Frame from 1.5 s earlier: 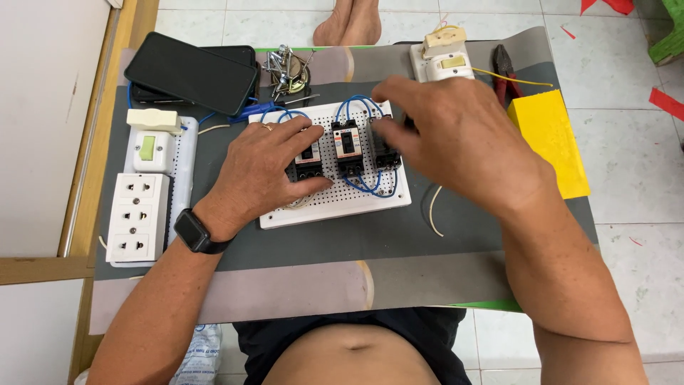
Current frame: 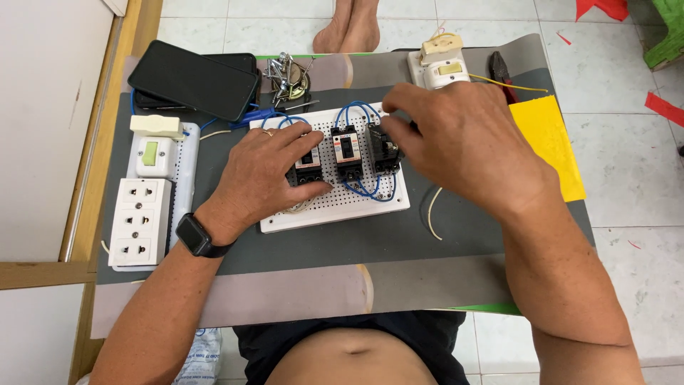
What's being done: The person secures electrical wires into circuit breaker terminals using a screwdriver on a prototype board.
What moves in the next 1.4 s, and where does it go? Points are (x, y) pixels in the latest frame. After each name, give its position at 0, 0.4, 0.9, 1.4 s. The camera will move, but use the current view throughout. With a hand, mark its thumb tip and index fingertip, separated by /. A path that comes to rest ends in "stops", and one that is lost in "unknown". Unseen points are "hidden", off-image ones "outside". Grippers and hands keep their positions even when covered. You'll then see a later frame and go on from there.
right hand: (396, 123)/(396, 114) (403, 126)/(397, 111) (411, 137)/(386, 112) (391, 131)/(378, 108)

